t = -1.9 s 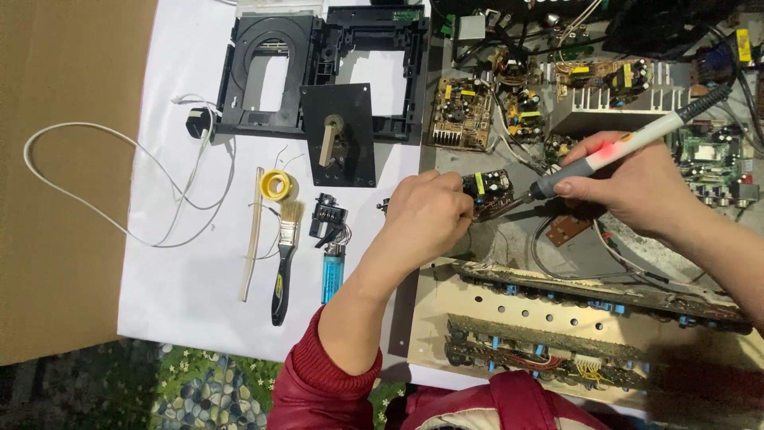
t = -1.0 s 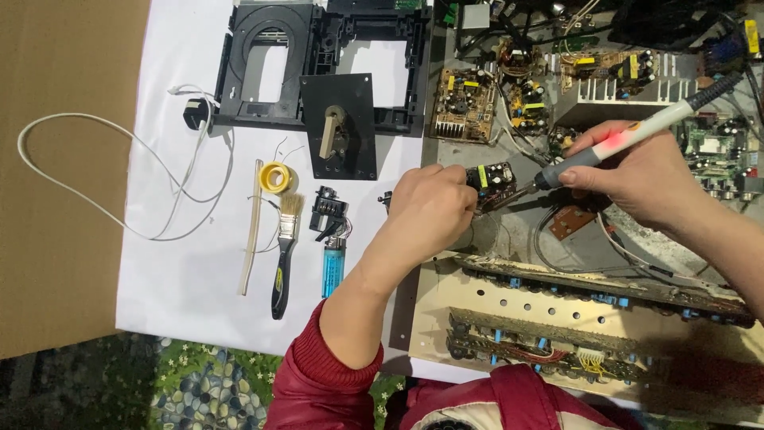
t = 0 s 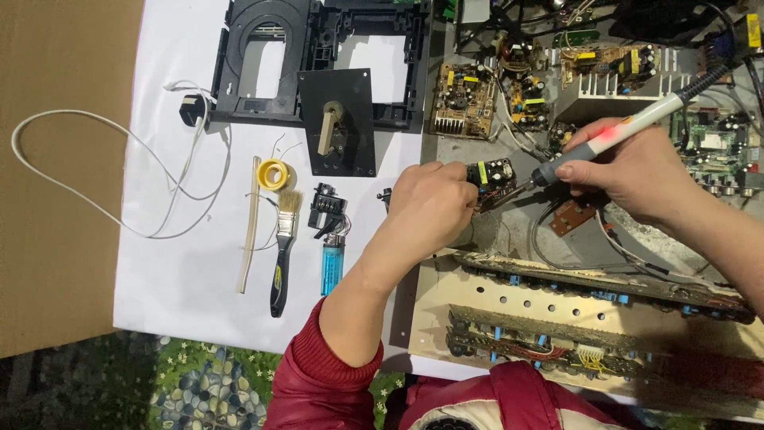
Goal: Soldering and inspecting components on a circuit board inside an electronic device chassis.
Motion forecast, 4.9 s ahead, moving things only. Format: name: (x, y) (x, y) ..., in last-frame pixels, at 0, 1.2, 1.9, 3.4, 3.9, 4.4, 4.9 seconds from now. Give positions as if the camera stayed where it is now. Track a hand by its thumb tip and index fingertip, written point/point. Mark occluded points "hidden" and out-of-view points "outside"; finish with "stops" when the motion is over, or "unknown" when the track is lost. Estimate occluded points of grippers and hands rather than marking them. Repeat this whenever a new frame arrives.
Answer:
white and grey soldering iron: (610, 137) (631, 119) (633, 118) outside outside outside outside
left hand: (459, 195)/(457, 212) (470, 230)/(472, 206) (471, 208)/(470, 201) (579, 135)/(571, 122) (567, 142)/(553, 153) (547, 127)/(556, 145) (633, 170)/(632, 179)
right hand: (560, 173)/(567, 154) (578, 146)/(592, 141) (577, 152)/(589, 144) outside outside outside outside

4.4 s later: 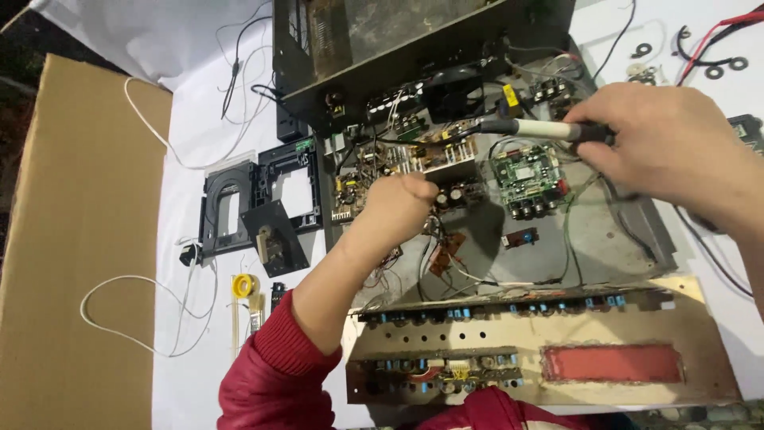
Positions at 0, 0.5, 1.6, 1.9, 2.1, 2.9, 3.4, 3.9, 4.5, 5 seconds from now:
white and grey soldering iron: (555, 130) (582, 98) (534, 110) (544, 140) (558, 134) (568, 116) (567, 108) stops
left hand: (406, 200)/(419, 210) (467, 214)/(472, 220) (423, 208)/(420, 213) (459, 219)/(453, 222) (461, 214)/(460, 220) (457, 205)/(452, 215) (447, 218)/(442, 215) (449, 202)/(450, 199) (433, 184)/(431, 189) (467, 200)/(472, 200)
right hand: (585, 145)/(579, 120) (602, 138)/(603, 114) (516, 145)/(517, 138) (525, 174)/(530, 161) (539, 169)/(543, 153) (552, 149)/(560, 136) (552, 134)/(556, 124) (546, 142)/(553, 133) stops

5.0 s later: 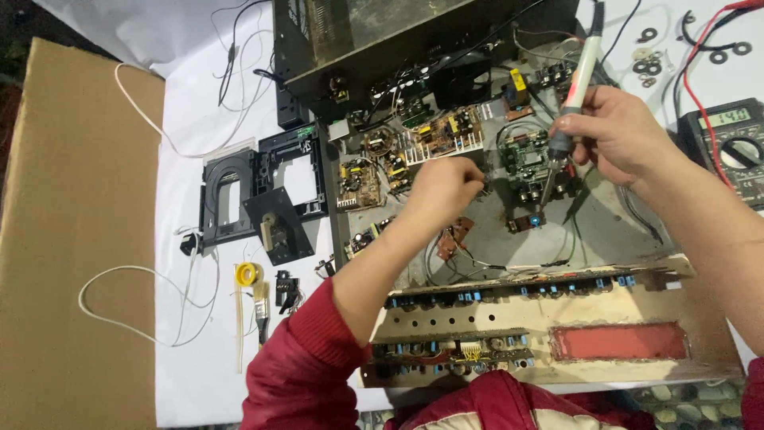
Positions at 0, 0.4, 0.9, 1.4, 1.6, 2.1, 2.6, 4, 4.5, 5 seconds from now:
left hand: (477, 183)/(482, 184) (473, 188)/(470, 186) (449, 203)/(470, 212) (481, 194)/(483, 203) (473, 197)/(483, 208) (465, 202)/(488, 198) (465, 207)/(496, 186) (472, 206)/(494, 194) (461, 196)/(480, 194) (461, 188)/(464, 194)
right hand: (562, 123)/(567, 115) (558, 105)/(570, 96) (564, 101)/(575, 94) (559, 102)/(578, 89) (556, 103)/(574, 91) (553, 106)/(569, 92) (550, 106)/(568, 90) (547, 110)/(564, 93) (553, 109)/(568, 92) (550, 113)/(565, 100)

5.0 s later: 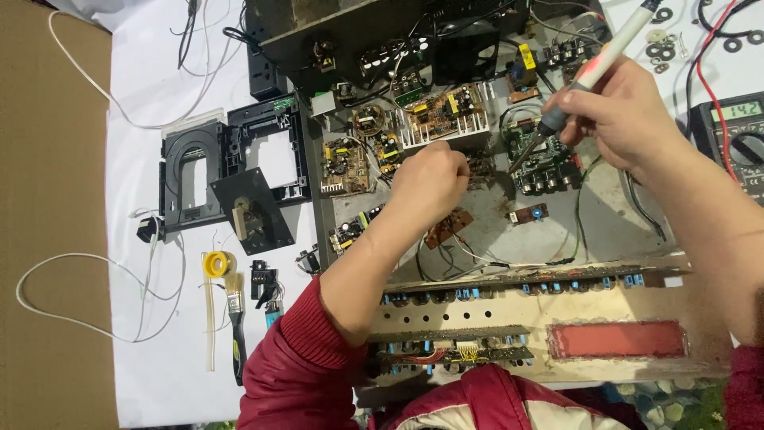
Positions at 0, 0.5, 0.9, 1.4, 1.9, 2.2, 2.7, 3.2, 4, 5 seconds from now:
white and grey soldering iron: (587, 78) (589, 77) (591, 74) (586, 74) (576, 86) (566, 91) (583, 89) (598, 57) (569, 88) (560, 99)
left hand: (460, 175)/(462, 182) (456, 190)/(451, 201) (435, 172)/(431, 180) (438, 191)/(452, 203) (456, 190)/(453, 208) (447, 195)/(453, 212) (462, 191)/(467, 202) (478, 174)/(472, 187) (451, 197)/(456, 213) (449, 197)/(455, 211)
right hand: (560, 97)/(578, 82) (566, 98)/(580, 80) (567, 96)/(584, 79) (568, 93)/(577, 81) (549, 107)/(572, 88) (538, 112)/(560, 95) (554, 111)/(572, 90) (576, 72)/(589, 62) (544, 106)/(561, 89) (534, 124)/(548, 98)

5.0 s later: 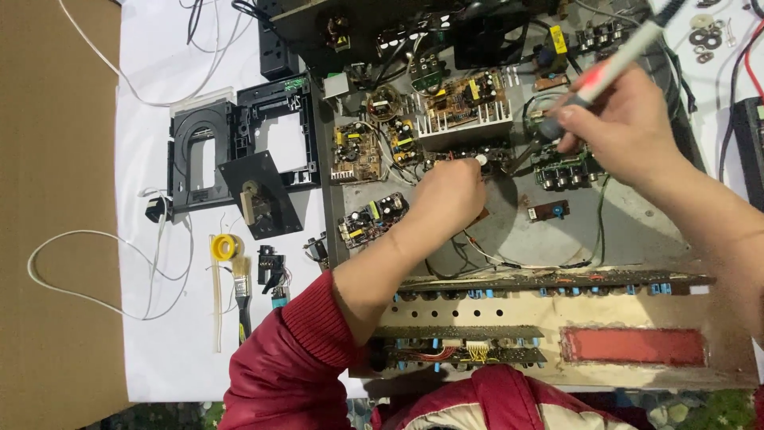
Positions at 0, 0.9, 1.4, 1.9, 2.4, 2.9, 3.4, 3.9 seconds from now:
white and grey soldering iron: (591, 85) (604, 85) (594, 85) (594, 84) (593, 83) (613, 112) (620, 108) (620, 105)
right hand: (560, 111)/(578, 83) (573, 104)/(593, 88) (564, 109)/(586, 86) (564, 107)/(585, 87) (565, 105)/(584, 85) (575, 133)/(596, 109) (583, 122)/(605, 106) (582, 122)/(606, 105)

